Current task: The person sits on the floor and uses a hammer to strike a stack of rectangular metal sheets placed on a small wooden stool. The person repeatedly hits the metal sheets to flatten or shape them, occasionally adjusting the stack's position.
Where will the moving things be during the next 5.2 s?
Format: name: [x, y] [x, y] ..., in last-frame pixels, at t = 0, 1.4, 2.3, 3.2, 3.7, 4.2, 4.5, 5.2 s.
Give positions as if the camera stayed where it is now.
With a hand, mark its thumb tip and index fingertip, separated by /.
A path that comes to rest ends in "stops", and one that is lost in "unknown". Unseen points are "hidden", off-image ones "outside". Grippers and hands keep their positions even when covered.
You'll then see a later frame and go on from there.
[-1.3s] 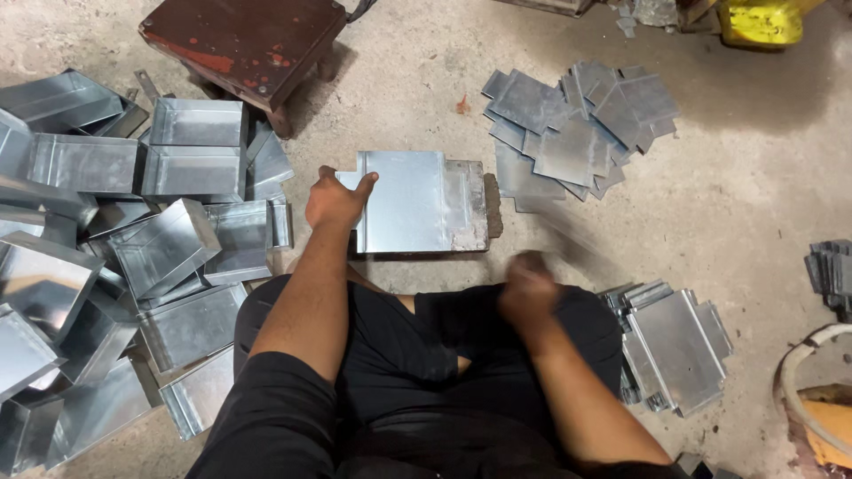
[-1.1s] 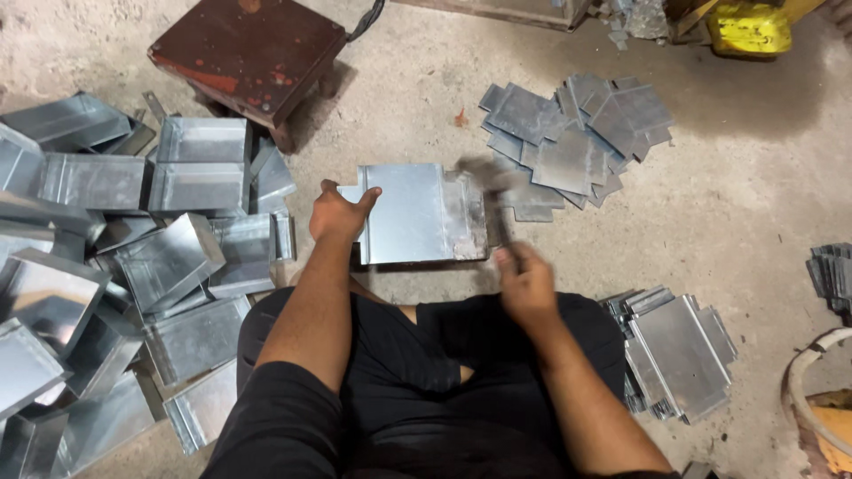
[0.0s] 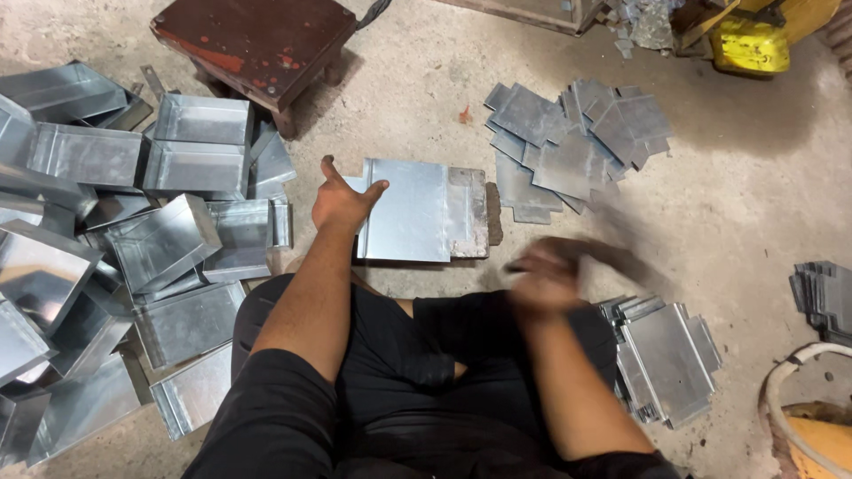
ball-peen hammer: [596, 255] [467, 228] [607, 172] [482, 199] [494, 206] [520, 245] [514, 245] [511, 244]
notched metal sheet: [406, 210] [405, 218] [406, 220] [406, 224] [398, 222] [416, 228] [419, 232] [413, 176]
left hand: [387, 190]/[324, 162] [385, 193]/[323, 165] [383, 197]/[328, 170] [382, 198]/[329, 173] [345, 189]/[329, 185] [367, 215]/[339, 237] [393, 223]/[365, 219] [391, 201]/[392, 205]
right hand: [536, 243]/[559, 215] [479, 244]/[484, 233] [568, 212]/[583, 190] [479, 222]/[487, 199] [490, 221]/[497, 204] [510, 248]/[511, 254] [500, 247]/[505, 250] [496, 247]/[501, 251]

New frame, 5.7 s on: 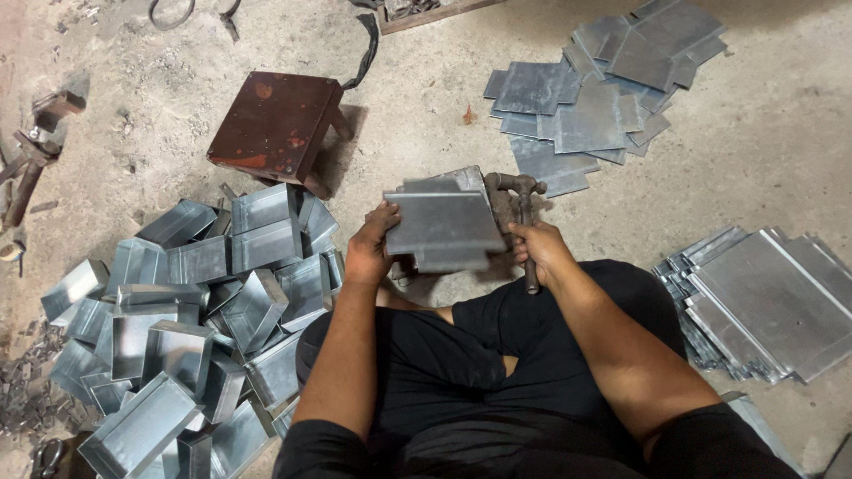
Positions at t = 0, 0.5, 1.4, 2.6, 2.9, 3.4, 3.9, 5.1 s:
ball-peen hammer: [526, 217] [522, 225] [527, 222] [483, 217] [499, 206] [480, 219] [483, 206] [490, 213]
notched metal sheet: [442, 224] [445, 225] [424, 219] [417, 226] [416, 229] [413, 224] [406, 225] [405, 218]
left hand: [392, 231]/[397, 219] [403, 245]/[390, 268] [394, 250]/[391, 249] [368, 222]/[355, 229] [366, 224]/[355, 231] [361, 221]/[350, 228] [357, 222]/[347, 229] [351, 218]/[344, 228]
right hand: [511, 227]/[518, 230] [507, 232]/[513, 236] [516, 231]/[523, 232] [494, 242]/[492, 211] [505, 236]/[510, 208] [492, 246]/[494, 219] [497, 237]/[500, 207] [500, 244]/[505, 211]

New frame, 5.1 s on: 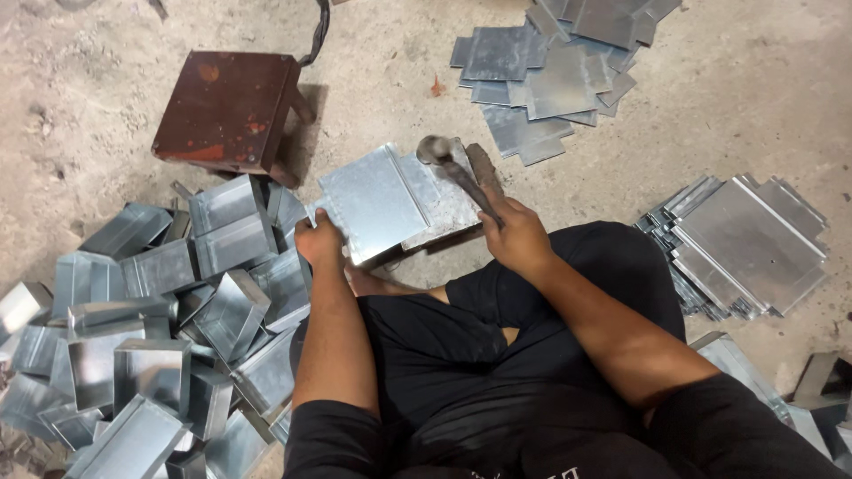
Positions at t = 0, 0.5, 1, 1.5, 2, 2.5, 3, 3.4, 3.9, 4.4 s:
ball-peen hammer: [469, 186] [474, 194] [471, 193] [771, 195] [466, 147] [466, 197] [540, 171] [576, 78] [500, 85] [460, 179]
notched metal sheet: [377, 202] [376, 196] [375, 194] [354, 192] [368, 183] [368, 179] stops
left hand: [320, 209]/[314, 220] [321, 206]/[314, 218] [334, 199]/[310, 219] [318, 198]/[298, 218] [332, 190]/[319, 212] [329, 186]/[317, 208] [332, 186]/[321, 206] [332, 187]/[321, 208] [335, 186]/[322, 207] [340, 185]/[308, 198]
right hand: [483, 216]/[484, 182] [487, 223]/[484, 193] [490, 220]/[490, 198] [734, 212]/[666, 176] [480, 198]/[488, 184] [476, 218]/[482, 200] [500, 214]/[500, 190] [523, 181]/[519, 155] [516, 159]/[511, 167] [487, 201]/[495, 206]

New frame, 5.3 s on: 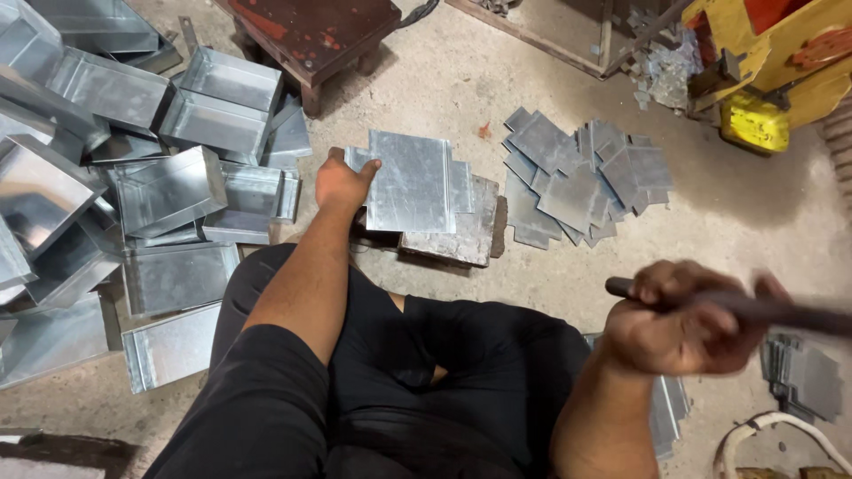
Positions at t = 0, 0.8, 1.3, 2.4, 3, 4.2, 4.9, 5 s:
ball-peen hammer: [772, 313] [573, 260] [747, 343] [602, 185] [514, 193] [490, 224] [498, 215] [605, 198]
left hand: [378, 161]/[340, 153] [379, 162]/[341, 155] [382, 164]/[344, 156] [383, 165]/[346, 157] [386, 167]/[349, 157] [394, 166]/[356, 163] [396, 171]/[357, 163] [392, 175]/[356, 170]
right hand: [684, 308]/[706, 279] [536, 274]/[550, 255] [652, 328]/[691, 302] [576, 217]/[575, 216] [511, 234]/[531, 211] [498, 246]/[511, 227] [501, 245]/[510, 229] [585, 228]/[601, 206]

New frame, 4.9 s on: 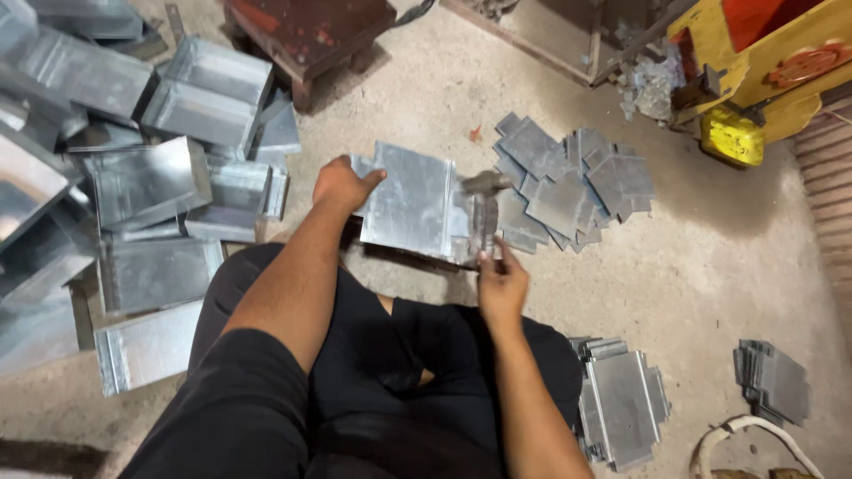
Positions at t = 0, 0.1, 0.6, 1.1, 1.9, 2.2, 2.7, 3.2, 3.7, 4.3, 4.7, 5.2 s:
ball-peen hammer: [486, 222] [591, 210] [483, 226] [589, 281] [470, 223] [716, 224] [514, 170] [492, 229] [553, 205] [613, 226] [597, 168] [482, 213]
notched metal sheet: [409, 198] [406, 199] [407, 205] [406, 200] [404, 206] [399, 212] [389, 213] [394, 222] [392, 219] [390, 229] stops
left hand: [387, 174]/[348, 164] [383, 177]/[346, 171] [386, 178]/[346, 166] [385, 178]/[348, 169] [381, 179]/[340, 164] [377, 186]/[339, 176] [360, 187]/[319, 184] [372, 192]/[329, 181] [369, 192]/[328, 186] [369, 197]/[330, 189] [365, 194]/[322, 175] [364, 195]/[324, 179]
right hand: [488, 252]/[498, 236] [570, 238]/[587, 218] [476, 251]/[487, 235] [549, 274]/[542, 268] [464, 247]/[470, 241] [648, 251]/[657, 222] [514, 211]/[529, 191] [498, 239]/[518, 216] [541, 240]/[539, 235] [589, 243]/[585, 233] [576, 218]/[594, 201] [485, 238]/[494, 226]

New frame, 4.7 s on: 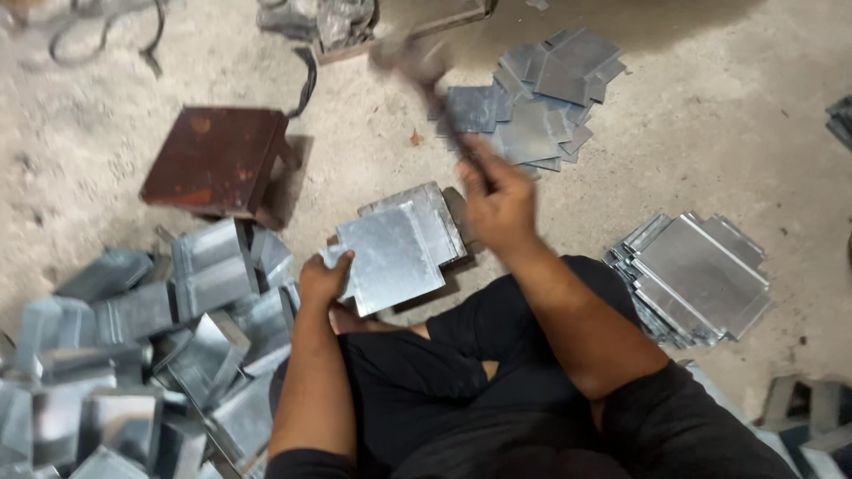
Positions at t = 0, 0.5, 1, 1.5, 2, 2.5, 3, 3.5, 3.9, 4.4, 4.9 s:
ball-peen hammer: [446, 117] [434, 200] [437, 211] [447, 210] [432, 248] [455, 264] [493, 248] [499, 224] [492, 205] [493, 238] [641, 280]
notched metal sheet: [390, 259] [391, 261] [384, 258] [367, 241] [363, 243] [356, 237] [392, 229] [409, 241] [385, 232] [366, 230] [364, 231]
left hand: [353, 250]/[320, 259] [350, 253]/[321, 262] [339, 249]/[322, 261] [320, 244]/[317, 245] [313, 245]/[312, 248] [303, 240]/[304, 241] [338, 265]/[346, 245] [351, 248]/[337, 249] [348, 242]/[330, 250] [344, 231]/[309, 258] [342, 233]/[309, 259]
right hand: [465, 170]/[470, 142] [451, 218]/[454, 200] [451, 230]/[454, 213] [448, 241]/[451, 224] [452, 271]/[454, 252] [463, 280]/[463, 289] [485, 254]/[493, 263] [488, 258]/[491, 250] [491, 248]/[495, 234] [474, 259]/[476, 250] [519, 264]/[532, 256]

